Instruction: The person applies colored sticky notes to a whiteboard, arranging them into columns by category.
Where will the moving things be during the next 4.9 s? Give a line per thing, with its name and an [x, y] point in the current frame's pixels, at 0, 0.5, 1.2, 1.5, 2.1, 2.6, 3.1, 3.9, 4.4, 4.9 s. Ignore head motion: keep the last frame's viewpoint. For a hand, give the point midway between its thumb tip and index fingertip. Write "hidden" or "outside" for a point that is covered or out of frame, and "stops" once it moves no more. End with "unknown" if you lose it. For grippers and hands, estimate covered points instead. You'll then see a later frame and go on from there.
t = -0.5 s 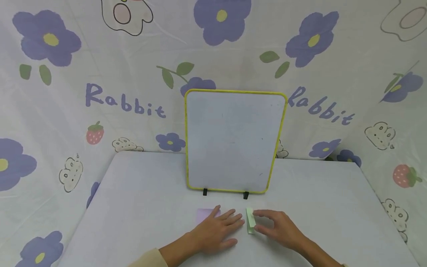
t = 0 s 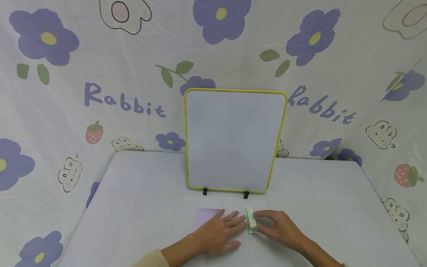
narrow green sticky note: [251, 217] [251, 217] [251, 216] [251, 216] [251, 215] [251, 215] [250, 212] [250, 197] [250, 180] [257, 151]
right hand: [253, 214] [253, 215] [253, 214] [253, 213] [253, 211] [253, 210] [253, 207] [256, 196] [256, 183] [261, 160]

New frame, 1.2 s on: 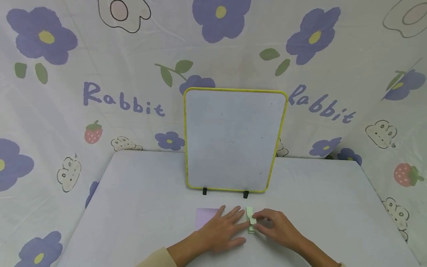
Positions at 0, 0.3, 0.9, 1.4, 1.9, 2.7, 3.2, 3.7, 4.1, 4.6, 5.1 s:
narrow green sticky note: [251, 216] [251, 216] [251, 215] [251, 214] [250, 212] [250, 196] [250, 180] [256, 150] [261, 135] [262, 128] [260, 129]
right hand: [252, 213] [252, 213] [253, 211] [253, 209] [253, 207] [255, 195] [256, 183] [261, 159] [264, 146] [264, 140] [262, 140]

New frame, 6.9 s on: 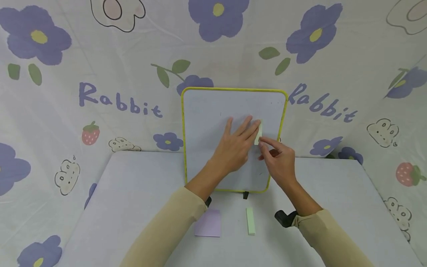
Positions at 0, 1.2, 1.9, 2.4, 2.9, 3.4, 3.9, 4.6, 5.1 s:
left hand: [252, 136] [252, 137] [252, 143] [252, 149] [250, 155] [246, 180] [241, 204] [244, 214] unknown
right hand: [259, 140] [261, 136] [260, 136] [258, 139] [256, 149] [258, 180] [253, 204] [253, 215] [252, 215]

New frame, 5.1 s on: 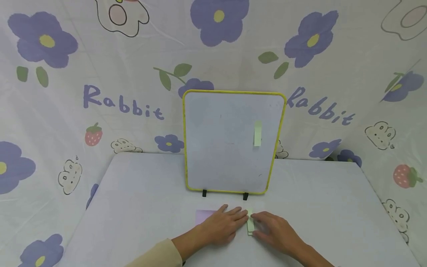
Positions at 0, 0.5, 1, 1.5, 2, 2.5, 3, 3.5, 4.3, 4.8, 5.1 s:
narrow green sticky note: [251, 222] [251, 219] [249, 216] [249, 213] [249, 212] [250, 194] [254, 170] [255, 161] stops
right hand: [252, 216] [251, 214] [251, 211] [251, 209] [252, 205] [254, 194] [258, 177] [258, 168] stops

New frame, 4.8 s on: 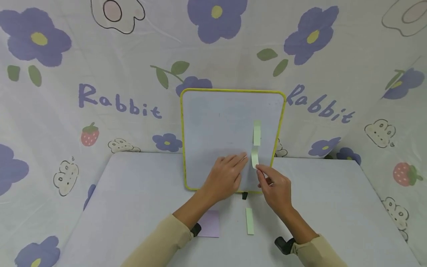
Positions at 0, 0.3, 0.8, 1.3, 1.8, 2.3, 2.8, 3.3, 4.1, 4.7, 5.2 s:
left hand: [244, 163] [249, 161] [248, 162] [248, 164] [248, 165] [249, 165] [249, 164] [248, 166] [219, 194] [202, 214] [201, 217]
right hand: [257, 166] [256, 166] [258, 163] [256, 161] [255, 162] [256, 163] [256, 166] [255, 168] [243, 194] [225, 211] [219, 219]

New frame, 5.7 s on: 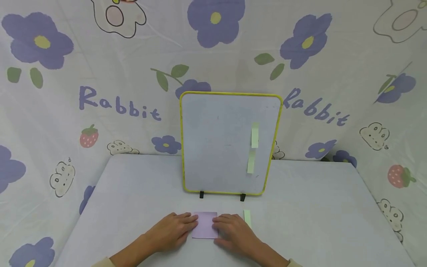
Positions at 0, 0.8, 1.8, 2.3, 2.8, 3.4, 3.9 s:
square purple sticky note: [205, 225] [204, 223] [204, 217] stops
right hand: [217, 224] [217, 220] [218, 212] stops

